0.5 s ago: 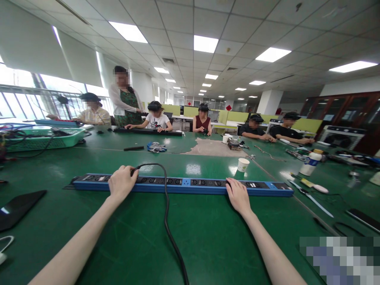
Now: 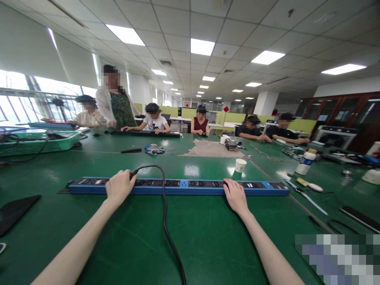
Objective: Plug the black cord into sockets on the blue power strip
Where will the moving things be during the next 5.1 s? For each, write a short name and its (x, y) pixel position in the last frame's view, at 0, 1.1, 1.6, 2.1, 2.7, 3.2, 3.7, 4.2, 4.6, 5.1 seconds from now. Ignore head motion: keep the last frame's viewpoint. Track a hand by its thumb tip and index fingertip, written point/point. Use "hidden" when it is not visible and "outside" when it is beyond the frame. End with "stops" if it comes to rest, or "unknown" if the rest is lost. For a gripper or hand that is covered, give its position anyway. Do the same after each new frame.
black power cord with plug: (166, 207) (184, 205) (186, 211) (186, 216) (194, 221) (198, 221) (199, 222) (197, 217) (208, 226) (222, 233)
left hand: (137, 174)/(132, 174) (157, 173)/(155, 170) (152, 179)/(155, 175) (156, 171)/(152, 178) (157, 181)/(156, 180) (156, 184)/(154, 187) (159, 184)/(159, 185) (163, 170)/(160, 168) (184, 181)/(182, 181) (185, 188)/(187, 179)

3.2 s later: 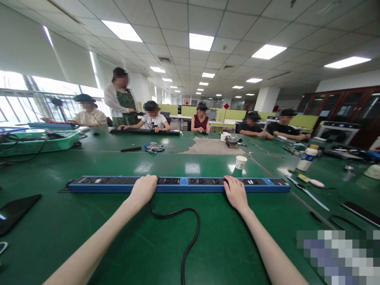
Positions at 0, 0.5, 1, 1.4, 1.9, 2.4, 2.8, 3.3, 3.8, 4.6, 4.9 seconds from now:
black power cord with plug: (198, 219) (199, 219) (197, 214) (208, 224) (222, 230) (216, 223) (215, 224) (238, 237) (242, 243) (224, 225) (223, 226)
left hand: (156, 181)/(153, 185) (158, 182)/(158, 183) (161, 168)/(159, 165) (183, 179)/(181, 178) (184, 185)/(186, 176) (186, 172)/(185, 168) (196, 172)/(197, 165) (217, 185)/(220, 174) (217, 198)/(219, 189) (196, 196)/(201, 181) (195, 197)/(201, 181)
right hand: (227, 183)/(224, 177) (227, 183)/(224, 177) (227, 182)/(224, 177) (228, 183)/(224, 177) (228, 183)/(225, 178) (228, 183)/(225, 177) (229, 180)/(226, 177) (215, 171)/(213, 174) (212, 181)/(211, 181) (209, 179)/(210, 176) (209, 177)/(209, 175)

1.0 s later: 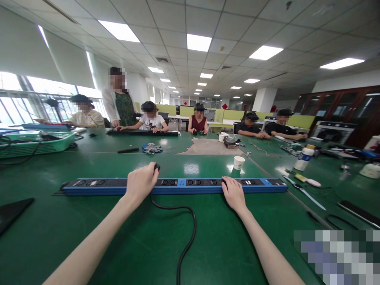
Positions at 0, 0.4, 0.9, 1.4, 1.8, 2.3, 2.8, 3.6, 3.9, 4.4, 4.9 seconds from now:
black power cord with plug: (195, 217) (206, 226) (220, 232) (214, 226) (213, 226) (236, 239) (240, 246) (222, 227) (222, 228) (231, 228) (220, 229)
left hand: (158, 170)/(155, 168) (180, 181)/(179, 180) (182, 187)/(184, 178) (183, 174)/(182, 170) (193, 174)/(194, 167) (215, 187)/(218, 176) (214, 200)/(216, 191) (193, 198)/(199, 183) stops
right hand: (225, 183)/(222, 178) (225, 184)/(222, 178) (226, 184)/(223, 179) (226, 184)/(223, 178) (227, 182)/(224, 179) (212, 173)/(210, 175) (209, 182)/(209, 182) (207, 180)/(207, 177) (206, 178)/(207, 176) (223, 158)/(222, 159) (233, 172)/(232, 171)

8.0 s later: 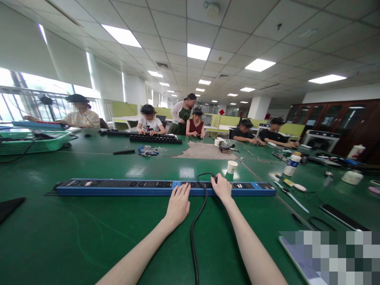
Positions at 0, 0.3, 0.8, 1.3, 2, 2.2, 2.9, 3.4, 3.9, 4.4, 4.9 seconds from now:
black power cord with plug: (201, 210) (201, 210) (213, 208) (198, 225) (200, 215) (198, 216) (217, 217) (223, 215) (222, 216) (235, 219) (234, 219)
right hand: (214, 178)/(217, 179) (214, 179)/(217, 182) (236, 168)/(236, 168) (244, 177)/(242, 178) (234, 185)/(233, 183) (234, 184)/(233, 184) (245, 165)/(247, 163) (256, 182)/(256, 181) (252, 184)/(253, 183) (263, 179)/(265, 179) (259, 184)/(260, 185)

